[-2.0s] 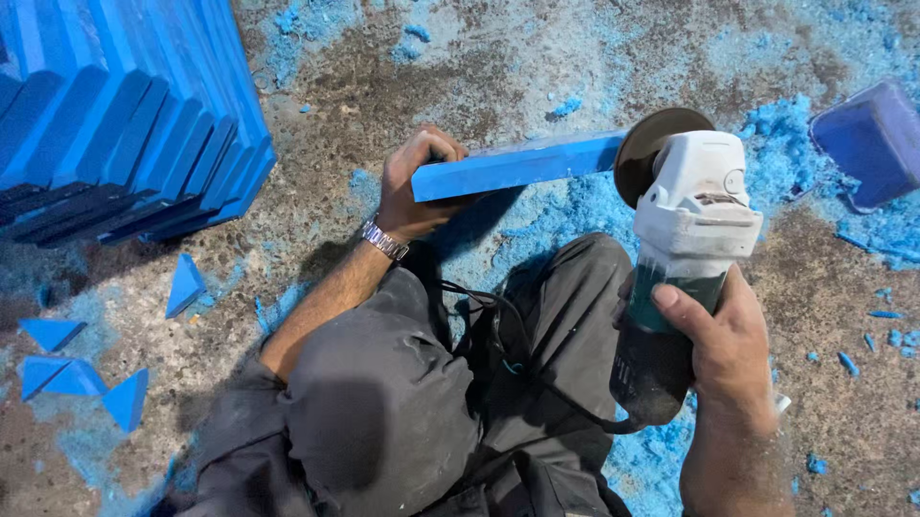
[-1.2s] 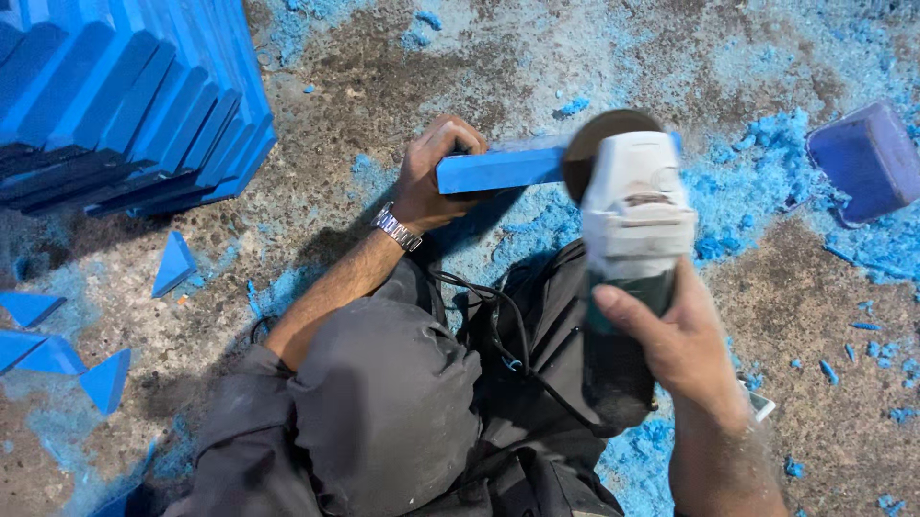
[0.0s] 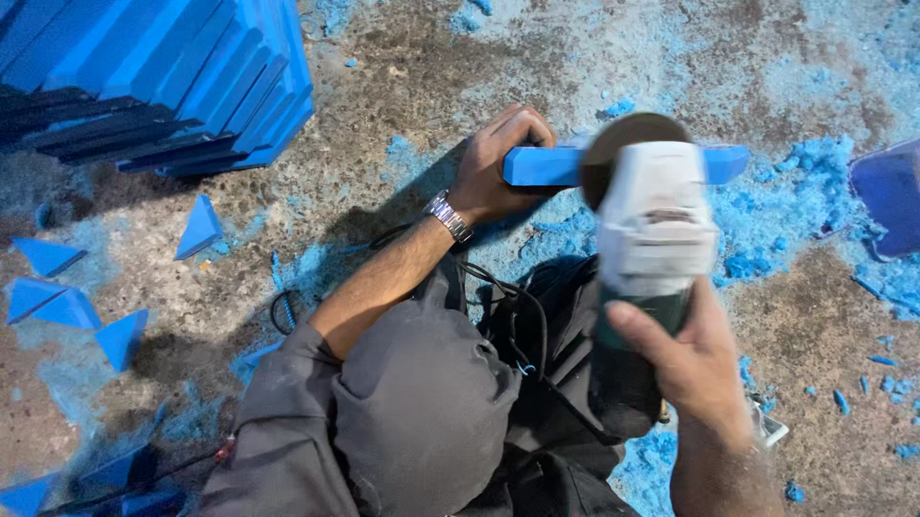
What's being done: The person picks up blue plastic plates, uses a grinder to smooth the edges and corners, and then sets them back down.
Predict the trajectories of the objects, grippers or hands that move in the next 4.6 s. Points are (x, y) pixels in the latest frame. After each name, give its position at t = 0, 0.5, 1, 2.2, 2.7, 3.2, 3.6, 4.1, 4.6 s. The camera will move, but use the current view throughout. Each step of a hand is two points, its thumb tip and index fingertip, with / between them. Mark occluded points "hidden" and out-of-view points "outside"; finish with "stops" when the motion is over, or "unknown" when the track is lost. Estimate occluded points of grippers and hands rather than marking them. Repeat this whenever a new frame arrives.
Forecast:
blue plastic plate with holes: (611, 164) (601, 163) (620, 160) (630, 171) (641, 161) (672, 163) (665, 158) (641, 164) (645, 163)
white and green angle grinder: (647, 280) (671, 281) (713, 306) (804, 322) (764, 338) (743, 323) (768, 326) (774, 284) (779, 271)
left hand: (563, 174)/(541, 149) (568, 184)/(543, 154) (554, 175)/(535, 149) (558, 186)/(540, 166) (575, 182)/(568, 121) (659, 180)/(709, 152) (660, 187)/(633, 160) (609, 183)/(621, 145) (591, 192)/(613, 143)
right hand: (627, 306)/(645, 254) (653, 306)/(679, 255) (684, 335)/(696, 280) (812, 333)/(766, 303) (782, 348)/(748, 309) (750, 344)/(726, 299) (770, 349)/(735, 304) (808, 286)/(751, 259) (808, 266)/(751, 248)

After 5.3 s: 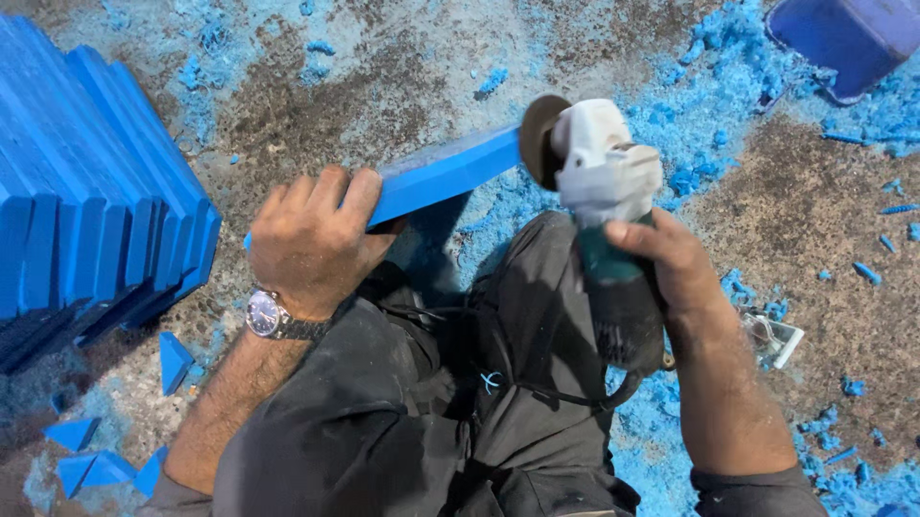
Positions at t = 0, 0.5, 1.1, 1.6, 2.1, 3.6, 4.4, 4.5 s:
white and green angle grinder: (609, 233) (587, 263) (601, 287) (633, 260) (637, 275) (656, 253) (573, 279) (595, 265)
left hand: (400, 214)/(367, 184) (388, 224)/(370, 185) (398, 220)/(365, 194) (399, 219)/(367, 194) (383, 226)/(369, 203) (390, 243)/(374, 215) (392, 222)/(373, 206) (410, 215)/(371, 204)
right hand: (614, 235)/(593, 215) (583, 275)/(565, 232) (621, 294)/(581, 266) (640, 236)/(600, 242) (666, 257)/(612, 251) (672, 225)/(624, 237) (575, 318)/(557, 266) (596, 290)/(577, 248)

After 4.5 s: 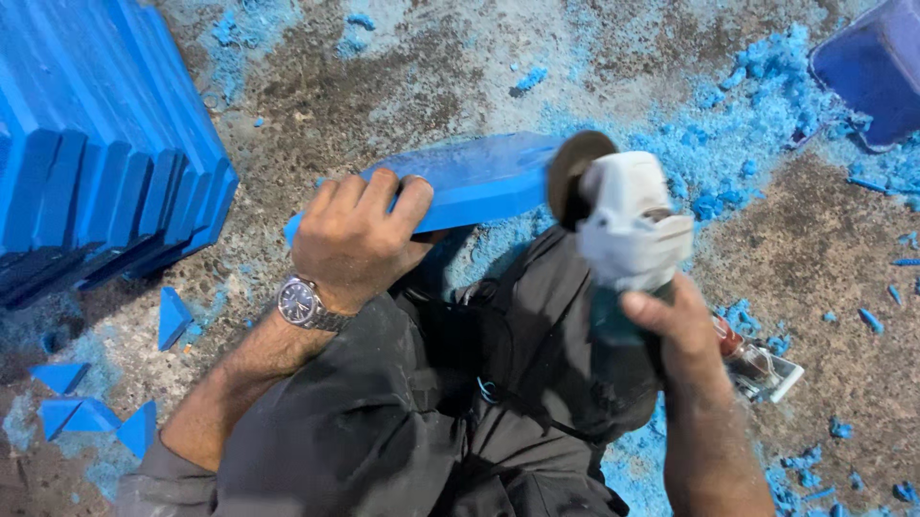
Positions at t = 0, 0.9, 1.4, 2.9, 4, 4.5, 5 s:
blue plastic plate with holes: (453, 180) (406, 29) (469, 9) (457, 124) (445, 121) (459, 117) (454, 119)
white and green angle grinder: (627, 280) (645, 289) (663, 279) (636, 116) (594, 128) (644, 118) (629, 123)
left hand: (444, 208)/(408, 193) outside outside (362, 177)/(337, 155) (361, 175)/(337, 154) (364, 171)/(340, 150) (365, 170)/(341, 147)
right hand: (627, 307)/(607, 260) (660, 285)/(622, 283) (682, 278)/(642, 268) (626, 126)/(627, 119) (583, 147)/(597, 130) (629, 127)/(635, 116) (625, 136)/(620, 125)

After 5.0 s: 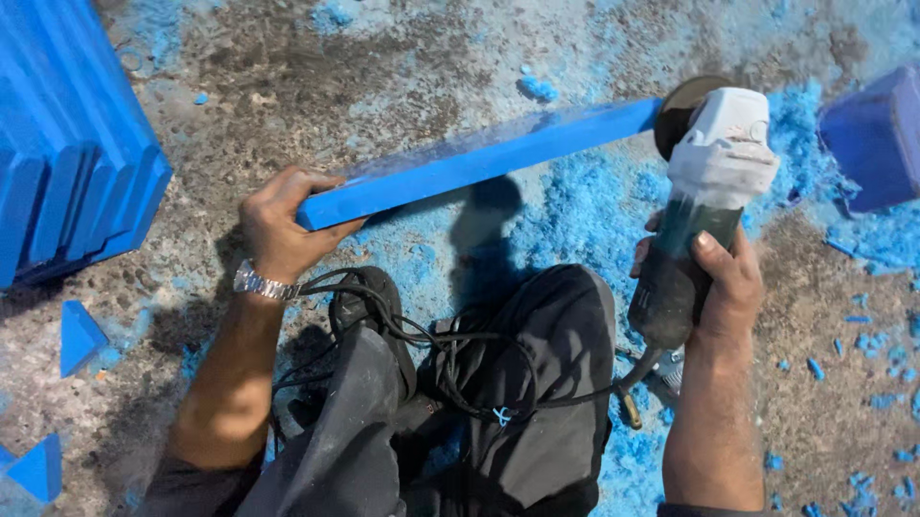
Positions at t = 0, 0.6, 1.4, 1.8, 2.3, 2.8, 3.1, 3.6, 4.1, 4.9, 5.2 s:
blue plastic plate with holes: (482, 158) (473, 160) (468, 161) (466, 167) (450, 171) (444, 173) (443, 175) (455, 173) (472, 164) stops
white and green angle grinder: (701, 213) (495, 266) (464, 275) (443, 288) (439, 291) (469, 282) (394, 310) (468, 317) (513, 306) (581, 278) (754, 224)
left hand: (366, 211)/(338, 184) (361, 214)/(328, 189) (349, 218)/(322, 191) (340, 218)/(314, 201) (344, 223)/(313, 205) (349, 225)/(315, 206) (342, 223)/(311, 208) (352, 231)/(319, 205) (336, 229)/(319, 206) (332, 225)/(318, 199) (337, 225)/(314, 197)
right hand: (703, 239)/(681, 202) (497, 309)/(514, 254) (466, 322)/(488, 268) (453, 321)/(472, 271) (451, 329)/(475, 266) (476, 323)/(496, 261) (408, 358)/(425, 290) (475, 366)/(504, 291) (511, 354)/(523, 288) (584, 325)/(586, 257) (766, 240)/(741, 201)

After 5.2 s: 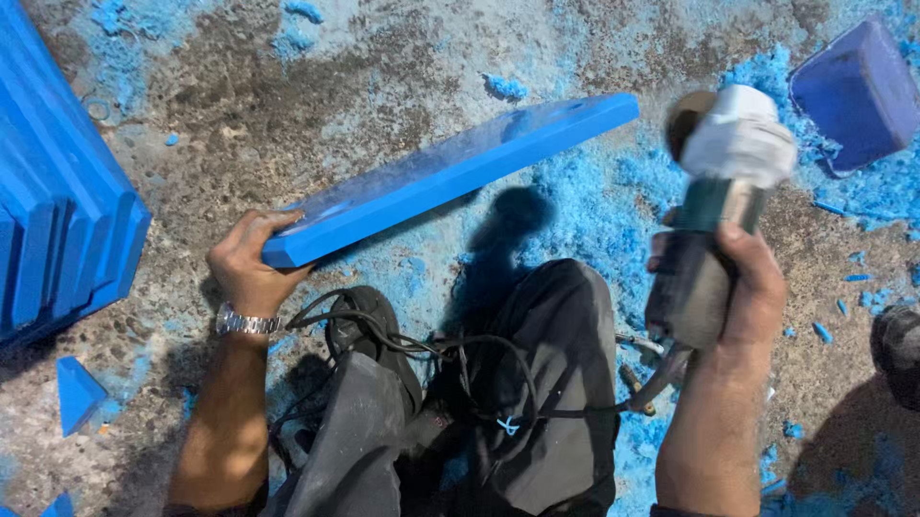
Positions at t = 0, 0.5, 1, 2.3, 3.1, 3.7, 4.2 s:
blue plastic plate with holes: (453, 169) (440, 167) (464, 149) (472, 139) (482, 135) (466, 154) (465, 202)
white and green angle grinder: (716, 215) (642, 295) (626, 234) (803, 202) (765, 261) (728, 272) (728, 272)
left hand: (320, 240)/(295, 214) (387, 214)/(368, 173) (479, 257)/(446, 201) (472, 229)/(431, 186) (465, 225)/(428, 182) (432, 217)/(453, 199) (278, 244)/(234, 230)
right hand: (728, 231)/(706, 194) (662, 311)/(626, 271) (618, 268)/(594, 221) (814, 213)/(797, 188) (710, 259)/(781, 265) (689, 107)/(654, 79) (614, 167)/(597, 168)

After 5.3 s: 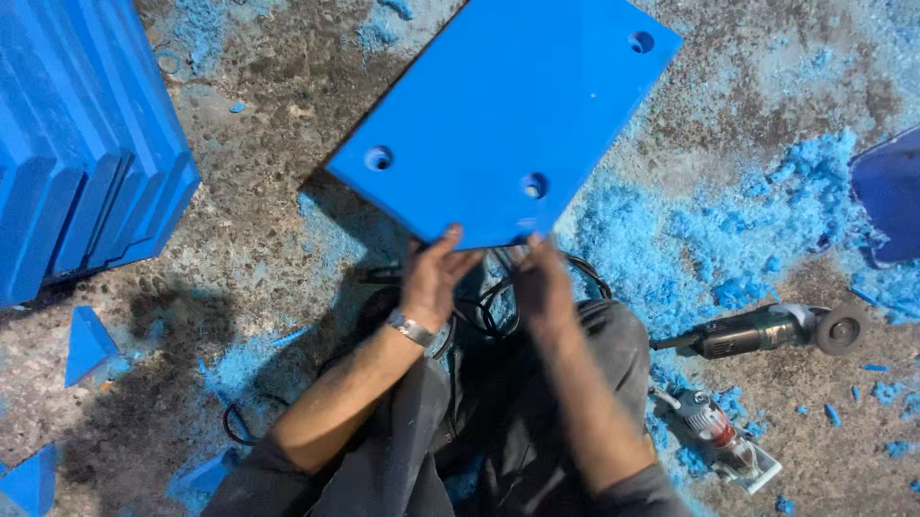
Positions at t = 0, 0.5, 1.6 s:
blue plastic plate with holes: (506, 108) (585, 100) (691, 64)
left hand: (452, 236)/(450, 224) (414, 274)/(427, 264) (407, 276)/(414, 273)
right hand: (535, 241)/(527, 213) (634, 208)/(610, 192) (611, 210)/(638, 180)

